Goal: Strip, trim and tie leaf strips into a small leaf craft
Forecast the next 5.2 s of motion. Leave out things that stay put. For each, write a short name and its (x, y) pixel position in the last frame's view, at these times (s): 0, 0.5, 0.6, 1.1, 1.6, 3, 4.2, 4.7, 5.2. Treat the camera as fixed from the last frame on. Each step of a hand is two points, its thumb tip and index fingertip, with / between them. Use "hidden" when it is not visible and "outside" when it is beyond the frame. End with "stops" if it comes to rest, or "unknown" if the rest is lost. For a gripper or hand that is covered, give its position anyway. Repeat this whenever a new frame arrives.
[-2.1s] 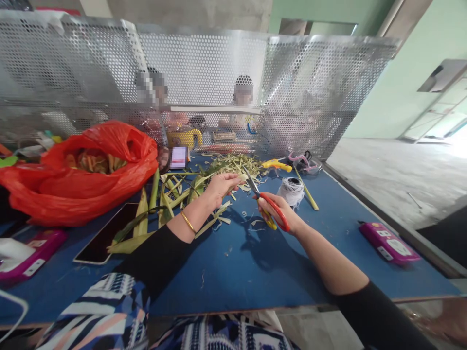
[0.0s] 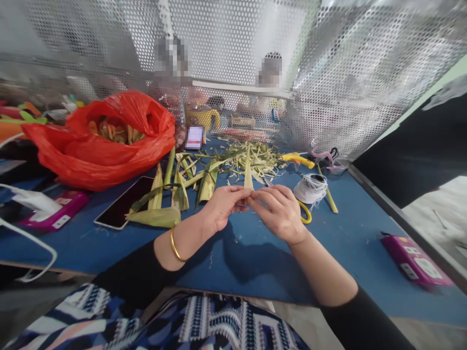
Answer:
right hand: (254, 201)/(243, 204) (251, 196)/(247, 200) (251, 195)/(248, 200) (253, 193)/(259, 196) (254, 197)/(260, 188) (257, 195)/(258, 187) (256, 193)/(261, 196) (257, 192)/(254, 199) (256, 193)/(256, 197)

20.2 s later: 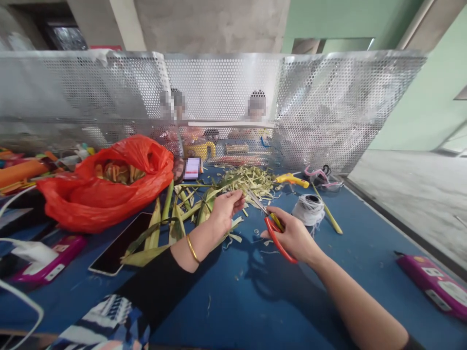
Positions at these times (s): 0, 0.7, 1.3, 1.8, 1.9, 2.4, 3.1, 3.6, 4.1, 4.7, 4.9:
scissors with red and yellow handles: (269, 219) (269, 220) (269, 221) (269, 218) (269, 218) (267, 219) (264, 220) (276, 218) (310, 267) (303, 266) (303, 266)
tapered pale green leaf strip: (242, 194) (244, 196) (243, 197) (243, 193) (243, 192) (244, 196) (244, 197) (244, 196) (235, 190) (249, 231) (235, 213)
left hand: (244, 192)/(242, 194) (246, 196)/(245, 197) (247, 197)/(245, 197) (240, 190)/(241, 192) (239, 190)/(241, 192) (244, 198)/(243, 195) (245, 198)/(246, 195) (241, 193)/(241, 193) (233, 185)/(233, 188) (254, 224)/(250, 229) (236, 208)/(234, 214)
right hand: (259, 231)/(262, 213) (261, 227)/(260, 215) (262, 226)/(261, 219) (258, 228)/(261, 211) (259, 226)/(262, 210) (259, 226)/(263, 210) (258, 225)/(260, 218) (264, 214)/(269, 214) (314, 273)/(309, 253) (288, 215)/(286, 225) (290, 209)/(286, 214)

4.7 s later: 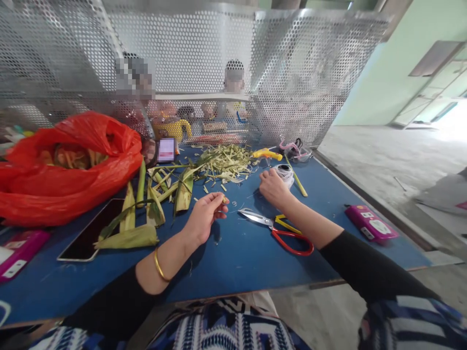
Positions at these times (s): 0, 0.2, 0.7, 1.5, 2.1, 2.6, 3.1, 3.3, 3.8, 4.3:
scissors with red and yellow handles: (276, 227) (276, 227) (276, 227) (275, 225) (285, 220) (267, 209) (277, 215) (281, 219) stops
tapered pale green leaf strip: (225, 200) (209, 185) (216, 190) (229, 207) (230, 207) (230, 210) (231, 206) (232, 208) (227, 202) (225, 198)
spool of white thread: (284, 176) (286, 174) (265, 180) stops
length of white thread: hidden hidden (232, 183) (236, 204) (235, 206) (235, 219) (238, 220) (235, 221) (239, 219) (229, 216)
left hand: (229, 194)/(226, 198) (211, 181)/(209, 186) (214, 186)/(214, 188) (226, 206)/(228, 207) (231, 208)/(228, 208) (230, 209)/(230, 210) (230, 204)/(231, 205) (231, 204)/(234, 209) (226, 198)/(224, 200) (226, 198)/(225, 200)
right hand: (263, 185)/(262, 193) (265, 179)/(262, 185) (247, 181)/(245, 186) (289, 235)/(278, 216) (284, 236)/(279, 223) (258, 213)/(265, 215) (274, 218)/(273, 213) (230, 222)/(230, 218) (262, 221)/(259, 226) (220, 199)/(224, 203)

